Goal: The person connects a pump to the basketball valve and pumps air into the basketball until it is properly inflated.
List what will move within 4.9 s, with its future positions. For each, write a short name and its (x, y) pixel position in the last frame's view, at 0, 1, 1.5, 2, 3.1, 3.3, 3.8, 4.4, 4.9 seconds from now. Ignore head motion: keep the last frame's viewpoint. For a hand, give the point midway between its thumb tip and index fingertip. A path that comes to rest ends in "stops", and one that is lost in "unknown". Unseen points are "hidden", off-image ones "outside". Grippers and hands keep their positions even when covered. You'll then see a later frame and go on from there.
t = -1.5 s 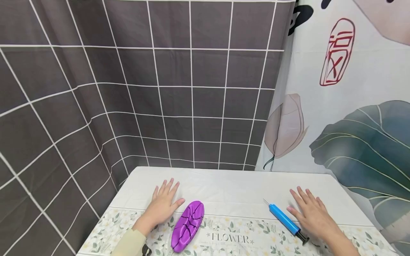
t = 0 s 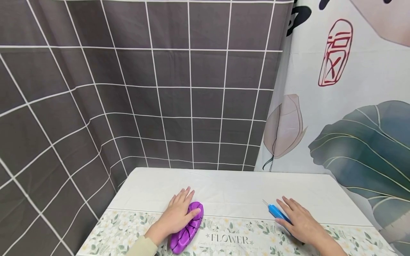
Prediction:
purple mini basketball: (187, 228) (188, 228) (188, 228) (189, 227) (200, 223) (202, 223) (209, 218) (206, 213) (199, 212)
blue hand pump with black plunger: (284, 220) (284, 220) (284, 220) (282, 216) (269, 206) (267, 204) (264, 203) (260, 205) (258, 206)
left hand: (198, 201) (202, 209) (201, 211) (202, 211) (214, 207) (216, 207) (218, 204) (218, 212) (217, 211)
right hand: (279, 211) (279, 217) (281, 219) (281, 215) (270, 206) (269, 204) (264, 203) (258, 207) (257, 208)

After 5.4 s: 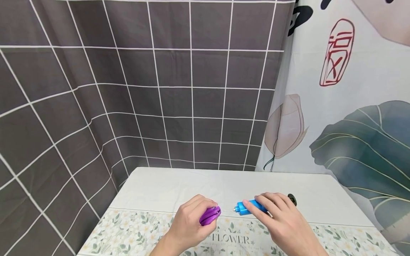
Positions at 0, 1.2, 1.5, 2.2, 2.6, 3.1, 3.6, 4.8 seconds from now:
purple mini basketball: (202, 216) (194, 222) (192, 221) (190, 219) (190, 217) (189, 217) (189, 218) (185, 215)
blue hand pump with black plunger: (257, 206) (254, 208) (254, 209) (253, 210) (254, 208) (251, 209) (249, 209) (243, 208)
right hand: (259, 208) (252, 213) (251, 212) (249, 212) (250, 210) (245, 213) (243, 212) (242, 210)

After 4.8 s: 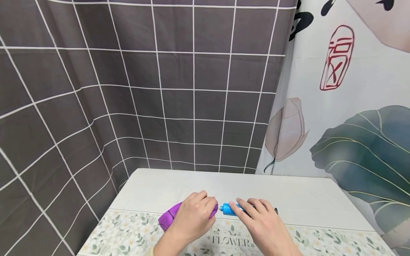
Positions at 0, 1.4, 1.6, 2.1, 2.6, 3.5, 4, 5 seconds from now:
blue hand pump with black plunger: (244, 210) (231, 215) (230, 216) (226, 216) (229, 220) (230, 221) (231, 221) (226, 216)
left hand: (216, 210) (209, 215) (209, 219) (209, 226) (216, 222) (239, 219) (241, 222) (235, 215)
right hand: (243, 211) (252, 215) (252, 216) (248, 214) (248, 214) (251, 214) (253, 216) (272, 214)

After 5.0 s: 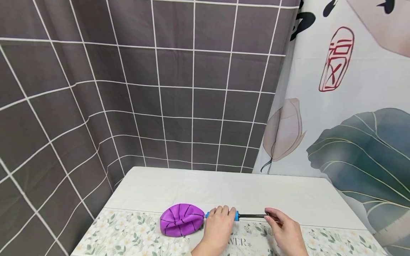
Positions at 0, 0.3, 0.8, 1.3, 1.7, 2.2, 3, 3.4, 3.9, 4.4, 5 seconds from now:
right hand: (269, 214) (274, 209) (259, 207) (247, 211) (272, 209) (265, 210) (260, 212) (276, 209) (253, 212) (255, 213) (275, 210)

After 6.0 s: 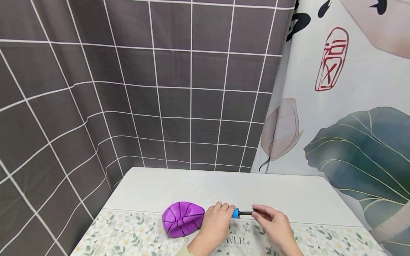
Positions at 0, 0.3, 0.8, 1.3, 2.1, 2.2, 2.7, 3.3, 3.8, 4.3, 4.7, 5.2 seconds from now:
right hand: (257, 211) (273, 209) (272, 208) (246, 211) (274, 210) (271, 211) (245, 213) (271, 211) (261, 211) (243, 215) (263, 216) (270, 213)

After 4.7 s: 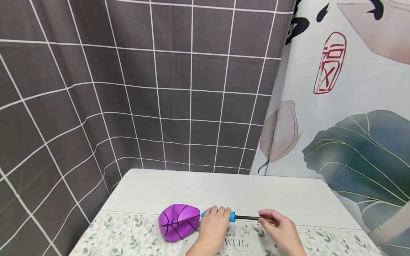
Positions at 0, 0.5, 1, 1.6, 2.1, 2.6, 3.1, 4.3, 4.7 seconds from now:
right hand: (262, 218) (269, 215) (248, 214) (254, 216) (273, 214) (254, 214) (247, 219) (250, 218) (245, 218)

